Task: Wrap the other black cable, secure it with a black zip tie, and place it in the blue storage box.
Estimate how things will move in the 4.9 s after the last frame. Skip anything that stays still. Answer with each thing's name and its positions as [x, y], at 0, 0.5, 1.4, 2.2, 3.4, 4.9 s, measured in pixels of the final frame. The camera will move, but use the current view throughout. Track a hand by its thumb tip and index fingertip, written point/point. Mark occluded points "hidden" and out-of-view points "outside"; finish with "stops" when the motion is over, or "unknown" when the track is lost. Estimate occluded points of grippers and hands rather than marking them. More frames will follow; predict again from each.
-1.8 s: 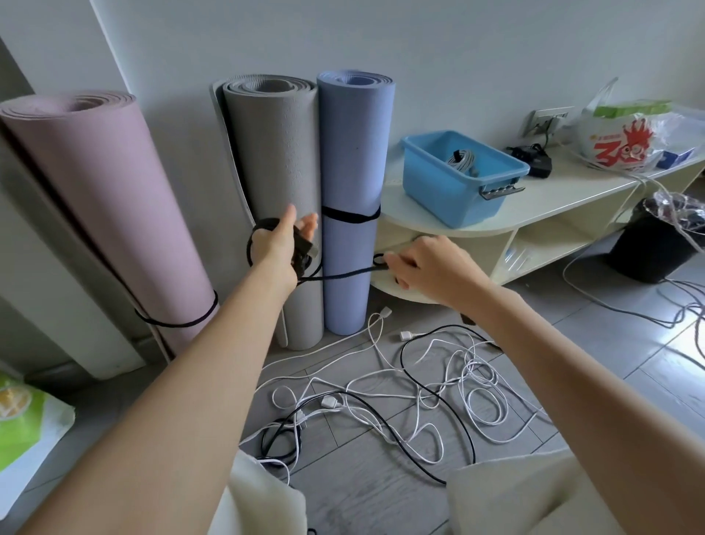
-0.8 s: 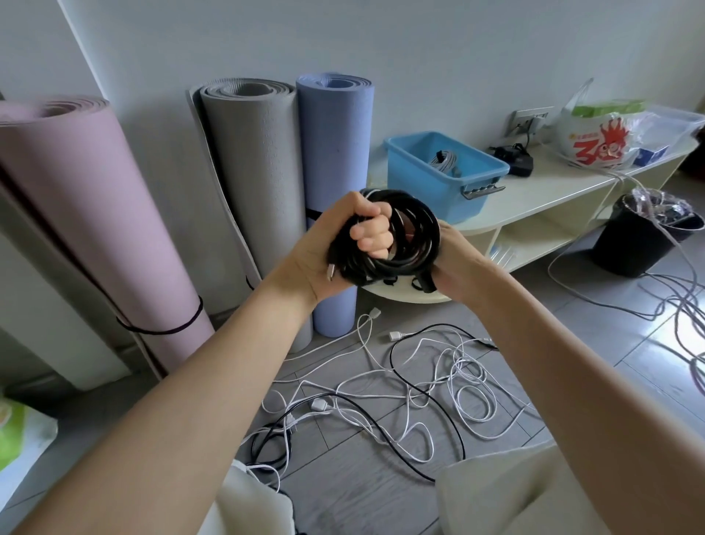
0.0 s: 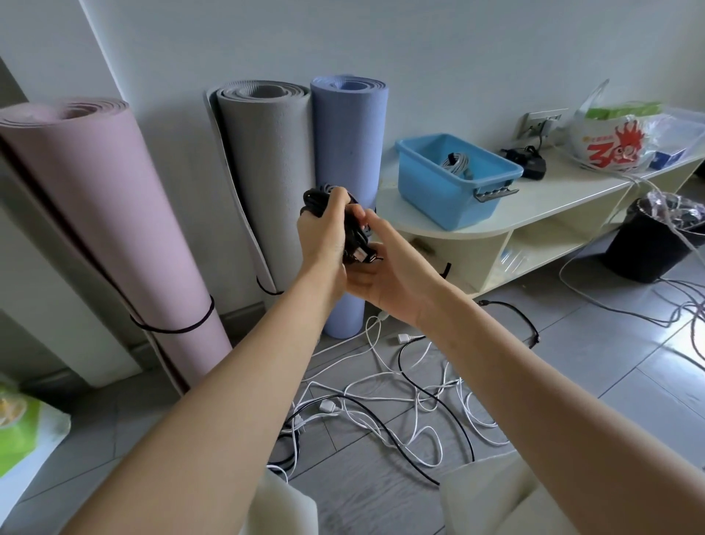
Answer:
black cable: [344, 226] [342, 210] [411, 305] [390, 307] [380, 335] [372, 316]
black zip tie strap: [429, 283] [429, 283] [429, 283] [429, 283] [429, 283] [391, 290]
left hand: [347, 197]/[353, 206] [364, 198]/[372, 201] [434, 258]/[422, 286] [393, 262]/[396, 288] [392, 303]/[375, 318] [381, 273]/[377, 291]
right hand: [356, 215]/[334, 240] [369, 212]/[348, 243] [405, 285]/[405, 272] [406, 269]/[409, 285] [407, 299]/[411, 295] [388, 303]/[383, 302]

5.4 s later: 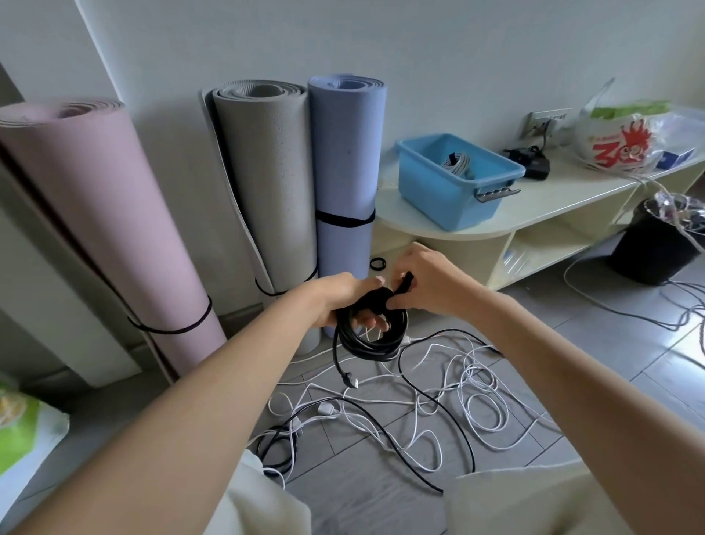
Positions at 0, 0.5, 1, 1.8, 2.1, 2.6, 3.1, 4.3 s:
black cable: [371, 325] [368, 325] [385, 310] [393, 295] [394, 300] [409, 296] [382, 282] [374, 277]
black zip tie strap: [401, 287] [409, 284] [415, 260] [419, 250] [418, 256] [449, 293] [401, 261] [400, 252]
left hand: [383, 282]/[386, 309] [390, 277]/[389, 303] [396, 266]/[396, 277] [406, 268]/[403, 262] [413, 279]/[410, 264] [427, 281]/[431, 261] [387, 264]/[379, 267] [384, 241]/[380, 266]
right hand: [390, 305]/[391, 291] [400, 303]/[410, 296] [409, 271]/[423, 265] [411, 254]/[431, 250] [409, 262]/[424, 262] [416, 275]/[412, 275] [380, 251]/[380, 266] [397, 278]/[377, 243]

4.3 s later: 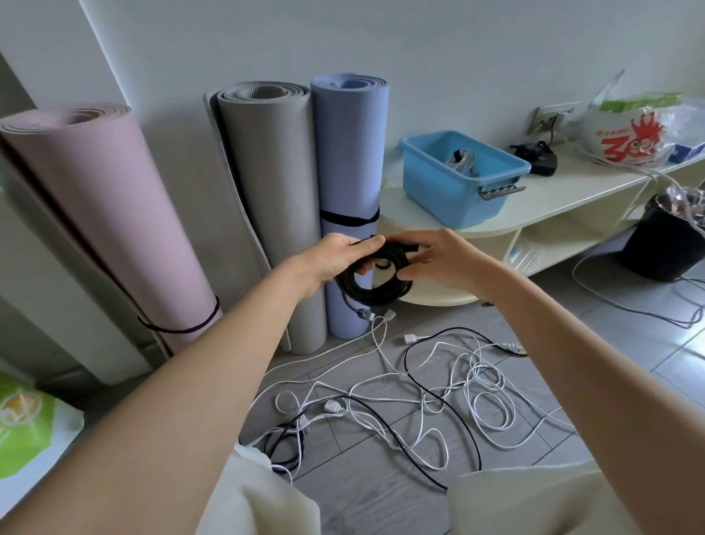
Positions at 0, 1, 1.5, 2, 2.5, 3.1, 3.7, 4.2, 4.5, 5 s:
black cable: [377, 274] [467, 160] [476, 169] stops
black cable: [434, 397] [434, 397] [434, 397] [434, 397] [339, 337] [409, 183] [336, 45] outside [392, 199] [410, 231]
black zip tie strap: [403, 248] [464, 148] hidden hidden hidden hidden hidden hidden hidden hidden
left hand: [387, 237]/[382, 262] [447, 177]/[452, 168] [406, 262]/[416, 263] [340, 376]/[344, 379] [333, 363]/[337, 381] [354, 242]/[347, 271] [325, 116]/[317, 150] [311, 70]/[326, 107] [392, 112]/[382, 144] [358, 239]/[338, 264]
right hand: [400, 274]/[379, 239] [490, 150]/[494, 151] [441, 244]/[437, 252] [367, 385]/[367, 390] [338, 368]/[353, 375] [455, 165]/[457, 187] [391, 87]/[393, 114] outside [423, 185]/[417, 114] [446, 257]/[434, 228]

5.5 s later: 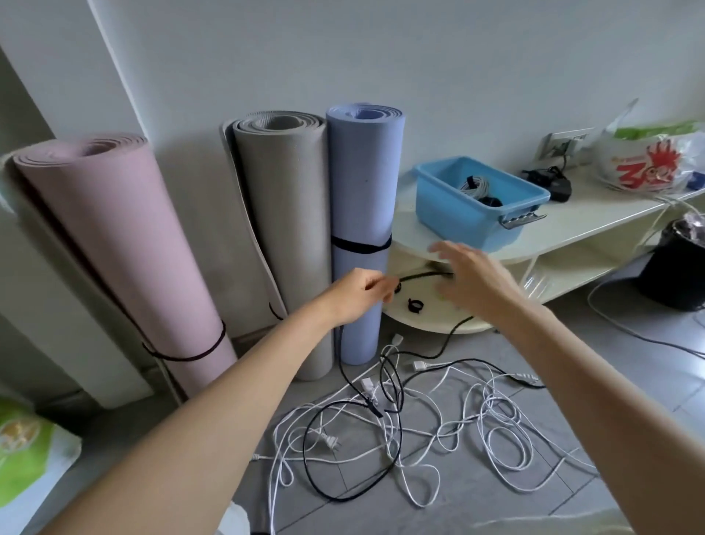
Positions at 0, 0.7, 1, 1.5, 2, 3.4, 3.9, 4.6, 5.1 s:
black cable: [419, 276] [404, 296] [364, 301] [400, 262] [380, 265] [374, 257] [389, 307] [347, 241] [382, 303]
left hand: [397, 274]/[388, 300] [399, 232]/[410, 223] [348, 229]/[350, 212] [409, 244]/[442, 261] [357, 198]/[376, 190] [370, 207]/[382, 199] [417, 287]/[434, 304] [321, 201]/[339, 197] [418, 280]/[421, 300]
right hand: [441, 277]/[427, 253] [401, 304]/[414, 313] [387, 302]/[397, 310] [448, 208]/[476, 240] [396, 274]/[414, 307] [407, 294]/[424, 323] [473, 225]/[490, 259] [403, 279]/[431, 309] [479, 207]/[493, 247]

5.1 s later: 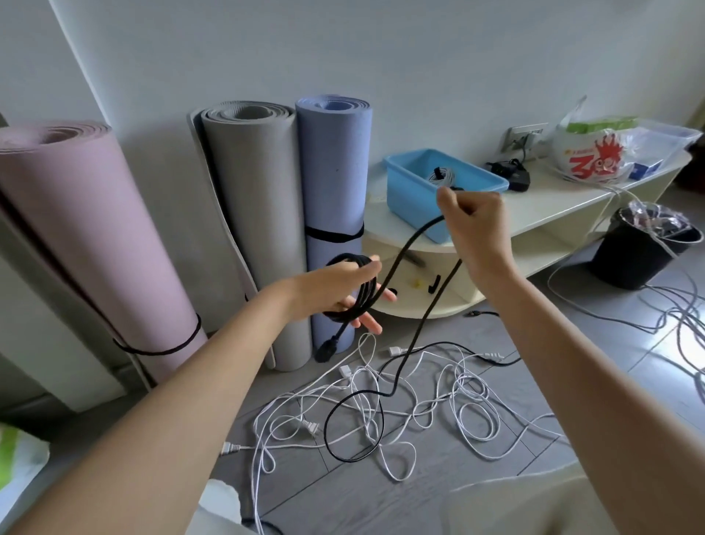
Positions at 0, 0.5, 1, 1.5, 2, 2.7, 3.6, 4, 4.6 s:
black cable: [355, 289] [394, 266] [328, 241] [375, 294] [383, 283] [347, 290] [321, 230] [360, 293] [383, 281]
left hand: [386, 261]/[390, 281] [417, 213]/[471, 236] [315, 202]/[337, 206] [393, 246]/[419, 278] [418, 238]/[454, 253] [390, 258]/[381, 273] [374, 199]/[337, 177] [404, 332]/[398, 272] [424, 293]/[456, 286]
right hand: [439, 192]/[452, 227] [411, 250]/[399, 258] [367, 269]/[393, 294] [423, 208]/[436, 234] [418, 247]/[427, 273] [422, 195]/[445, 235] [380, 266]/[399, 291] [414, 213]/[432, 248] [384, 220]/[384, 275]

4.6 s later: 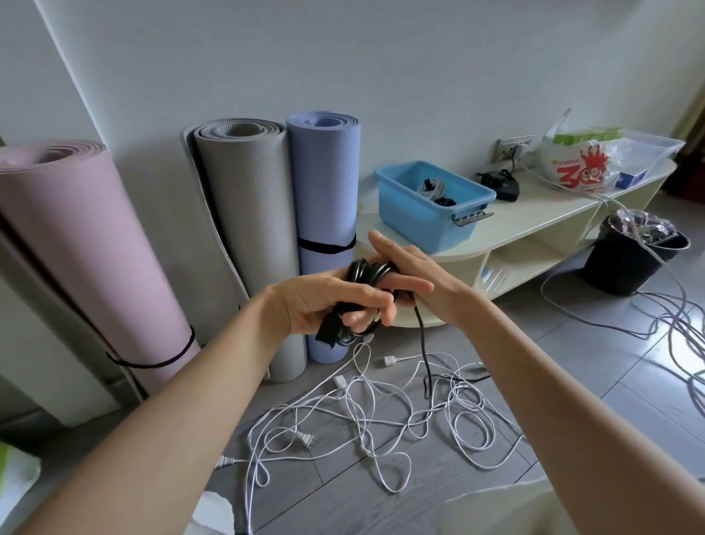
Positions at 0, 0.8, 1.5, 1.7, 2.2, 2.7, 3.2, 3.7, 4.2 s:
black cable: [367, 292] [379, 292] [321, 267] [321, 269] [399, 293] [343, 233] [323, 258] [361, 238] [325, 257]
left hand: [404, 304]/[436, 297] [395, 236]/[392, 264] [347, 232]/[338, 259] [353, 247]/[350, 267] [418, 246]/[423, 276] [367, 201]/[365, 183] [385, 275]/[343, 227] [374, 261]/[424, 226] [371, 268]/[354, 219]
right hand: [368, 234]/[369, 287] [377, 210]/[388, 262] [356, 291]/[386, 301] [371, 270]/[403, 287] [421, 227]/[434, 259] [359, 262]/[375, 296] [370, 285]/[367, 290] [389, 217]/[387, 224] [350, 312]/[356, 312]

